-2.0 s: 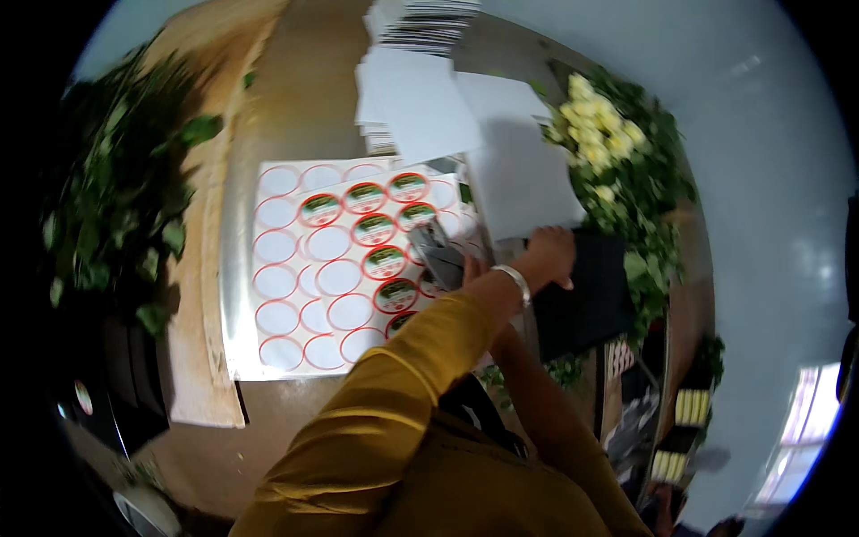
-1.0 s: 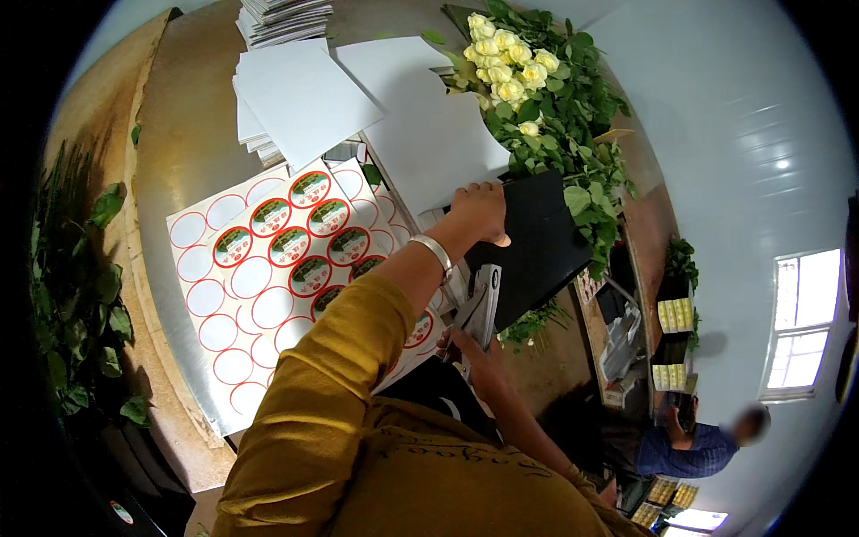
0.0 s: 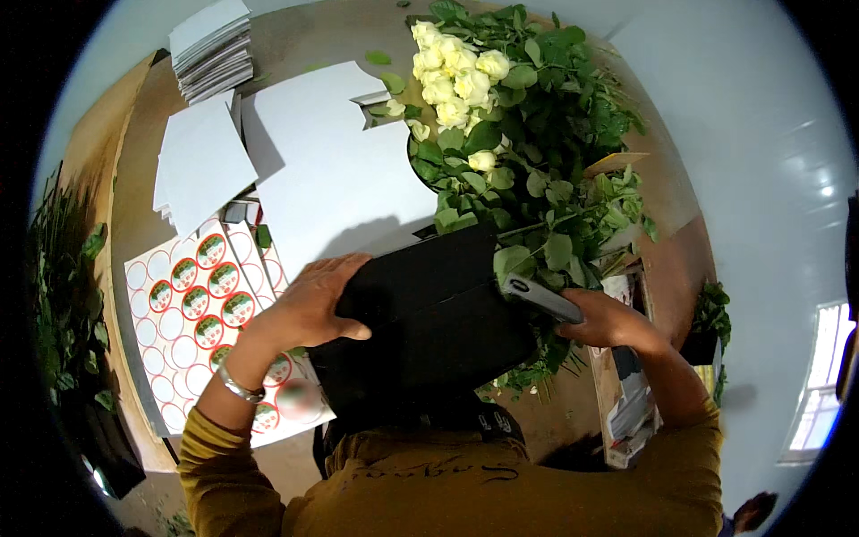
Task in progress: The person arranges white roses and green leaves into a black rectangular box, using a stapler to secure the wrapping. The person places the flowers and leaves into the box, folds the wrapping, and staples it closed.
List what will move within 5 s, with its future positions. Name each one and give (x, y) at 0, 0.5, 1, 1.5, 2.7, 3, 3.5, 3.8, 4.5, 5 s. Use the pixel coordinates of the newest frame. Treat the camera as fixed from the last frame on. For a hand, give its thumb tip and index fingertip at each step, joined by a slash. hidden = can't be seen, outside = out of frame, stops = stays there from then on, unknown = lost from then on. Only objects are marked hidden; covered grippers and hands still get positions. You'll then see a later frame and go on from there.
silver plier stapler: (542, 299) (516, 296) (443, 187) (344, 208) (344, 208) (344, 208) (344, 208) (344, 208) (344, 208) (389, 158)
rose bouquet in black wrapping: (423, 320) (428, 321) (417, 319) (435, 306) (433, 318) (427, 324) (427, 317) (431, 314) (414, 318) (401, 288)
left hand: (362, 336)/(367, 257) (368, 341)/(368, 259) (375, 339)/(372, 259) (419, 274)/(385, 242) (482, 245)/(465, 229) (483, 251)/(453, 265) (472, 250)/(446, 255) (474, 247)/(455, 249) (471, 247)/(463, 244) (475, 234)/(459, 237)
right hand: (558, 332)/(561, 307) (534, 317)/(541, 295) (487, 227)/(477, 188) (459, 215)/(439, 206) (462, 252)/(446, 248) (464, 249)/(448, 248) (479, 237)/(454, 234) (489, 244)/(468, 238) (416, 190)/(405, 172) (394, 160)/(383, 163)

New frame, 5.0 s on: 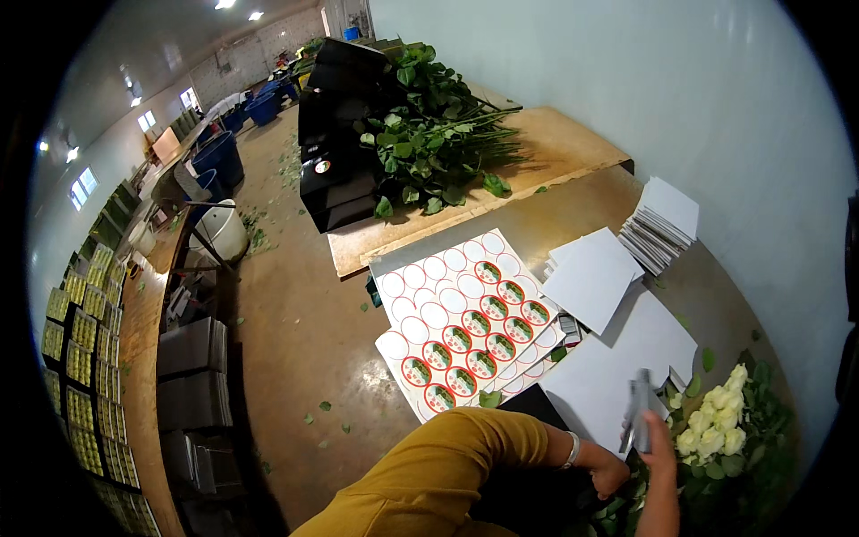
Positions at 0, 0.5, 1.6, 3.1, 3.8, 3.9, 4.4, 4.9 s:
silver plier stapler: (640, 413) (618, 523) (606, 521) outside outside outside outside outside
rose bouquet in black wrapping: (540, 463) (539, 485) (541, 488) (509, 500) (534, 503) (532, 499) (529, 486) (525, 480)
left hand: (599, 500)/(593, 491) (593, 490)/(591, 486) (600, 492)/(592, 491) (592, 518)/(586, 511) outside outside outside/(574, 534) (568, 536)/(572, 531)
right hand: (640, 418)/(634, 411) outside/(633, 521) outside/(620, 523) outside outside outside outside outside

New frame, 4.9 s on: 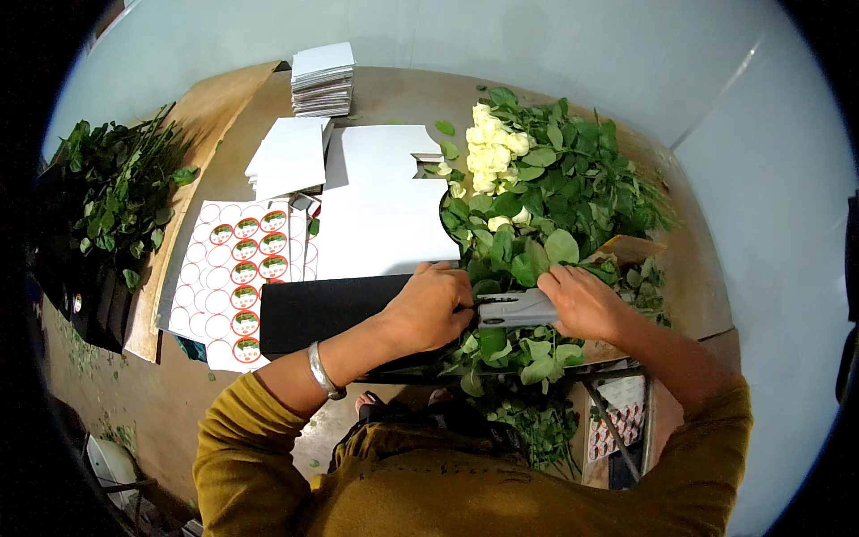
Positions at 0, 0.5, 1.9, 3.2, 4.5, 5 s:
silver plier stapler: (517, 309) (541, 307) (165, 86) (256, 299) stops
rose bouquet in black wrapping: (365, 317) (370, 317) (174, 271) (188, 265) stops
white notched cardboard wrapping sheet: (384, 201) (384, 201) hidden (374, 243) (405, 297) (387, 291)
left hand: (464, 316)/(462, 310) (465, 320)/(460, 309) (175, 309)/(194, 304) (296, 333)/(296, 307) (337, 328)/(344, 292) (348, 404)/(358, 386)
right hand: (558, 314)/(545, 289) (535, 332)/(513, 316) (173, 126)/(201, 91) (391, 287)/(412, 277) (514, 329)/(511, 327) (396, 372)/(383, 373)

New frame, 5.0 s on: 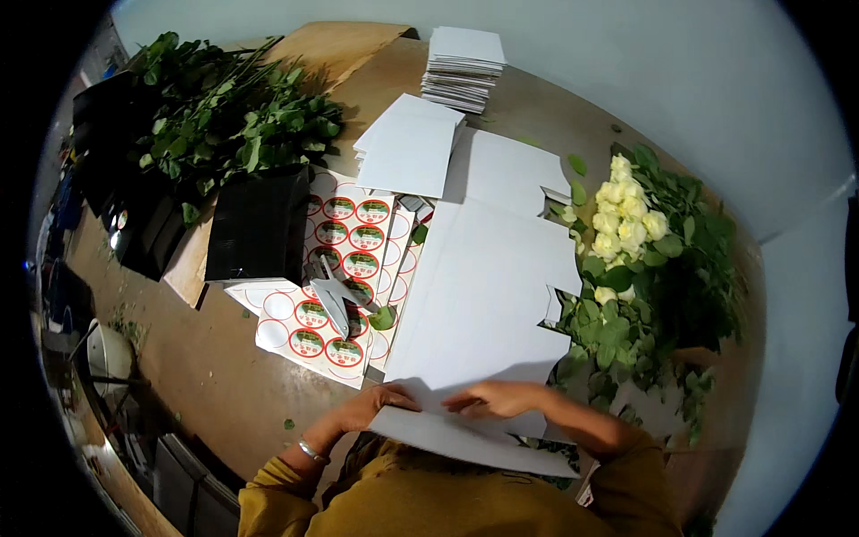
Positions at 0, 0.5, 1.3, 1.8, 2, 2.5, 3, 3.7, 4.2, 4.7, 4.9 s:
cream rose with leafy stem: hidden hidden (639, 325) (786, 319) (846, 308) (424, 396) (414, 400) (415, 400) (411, 402) (412, 401) (418, 398)
cream rose with leafy stem: (654, 224) (654, 224) (654, 224) (654, 224) (654, 224) (654, 224) (654, 224) (654, 224) (680, 250) (811, 291) (508, 344)
left hand: (405, 431)/(419, 413) (420, 354)/(439, 319) (435, 370)/(449, 303) (443, 368)/(454, 305) (446, 365)/(453, 313) (457, 362)/(464, 311) (427, 398)/(428, 393) (429, 402)/(427, 396) (426, 406)/(422, 393) (427, 401)/(424, 392) (433, 401)/(455, 357)
right hand: (463, 414)/(448, 408) (440, 414)/(424, 413) (644, 343)/(644, 315) (783, 344)/(776, 331) (797, 326)/(806, 315) (458, 413)/(450, 400) (496, 391)/(492, 380) (616, 390)/(617, 382) (667, 259)/(683, 235) (774, 310)/(793, 294) (534, 358)/(531, 341)

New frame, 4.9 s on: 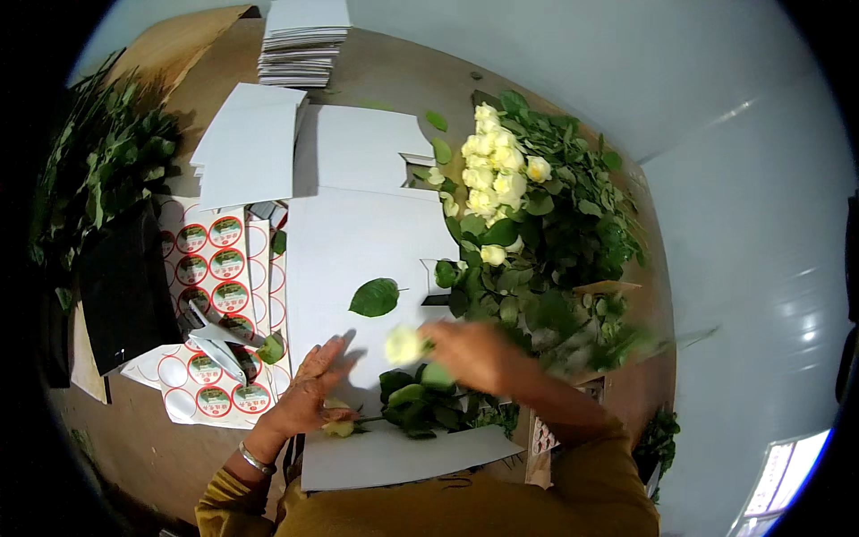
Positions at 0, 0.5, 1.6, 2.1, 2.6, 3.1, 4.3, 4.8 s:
white notched cardboard wrapping sheet: (376, 336) (369, 330) (366, 328) (358, 328) (357, 329) (372, 328) (371, 320) (374, 316)
cream rose with leafy stem: (404, 346) (340, 406) (340, 397) (332, 392) (333, 393) (341, 391) stops
cream rose with leafy stem: (493, 254) (493, 254) (528, 254) (342, 372) stops
left hand: (354, 419)/(355, 369) (352, 421)/(356, 392) (352, 409)/(354, 368) (352, 411)/(341, 342) (352, 403)/(355, 359) (350, 404)/(354, 362) (352, 395)/(351, 368) (353, 396)/(353, 367)
right hand: (436, 350)/(427, 334) (499, 273)/(495, 264) (581, 278)/(588, 246) (366, 379)/(353, 356) (385, 428)/(383, 420) (416, 368)/(412, 361) (560, 206)/(566, 171) (564, 229)/(562, 198)

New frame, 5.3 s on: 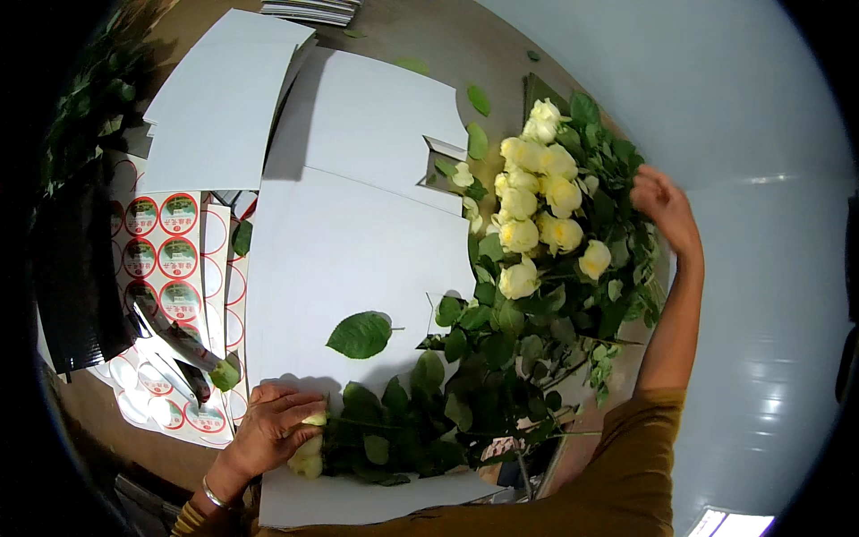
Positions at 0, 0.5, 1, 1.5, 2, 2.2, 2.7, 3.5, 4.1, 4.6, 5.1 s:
white notched cardboard wrapping sheet: (356, 342) (349, 335) (353, 344) (349, 347) (348, 356) (352, 357) (351, 357) (350, 358) (352, 370) (346, 373) (349, 365)
cream rose with leafy stem: hidden (575, 131) (616, 342) (599, 305) (689, 341) (663, 299) (705, 291) (497, 359) stops
cream rose with leafy stem: hidden hidden (602, 305) (581, 267) (634, 327) (584, 240) (584, 240) (516, 291) (788, 439) (312, 392) (311, 414)
left hand: (317, 436)/(323, 409) (318, 440)/(322, 411) (312, 436)/(319, 411) (311, 436)/(317, 411) (313, 430)/(318, 405) (317, 429)/(320, 404) (318, 430)/(323, 404) (318, 429)/(321, 404) (316, 422)/(322, 397) (323, 422)/(301, 354) (309, 427)/(316, 386)
right hand: (633, 200)/(638, 169) (599, 178)/(601, 151) (604, 307)/(615, 300) (600, 291)/(632, 255) (653, 323)/(668, 315) (647, 298)/(655, 287) (688, 283)/(718, 276) (519, 319)/(546, 286) (766, 416)/(782, 409) (343, 391)/(336, 364) (600, 296)/(618, 277)

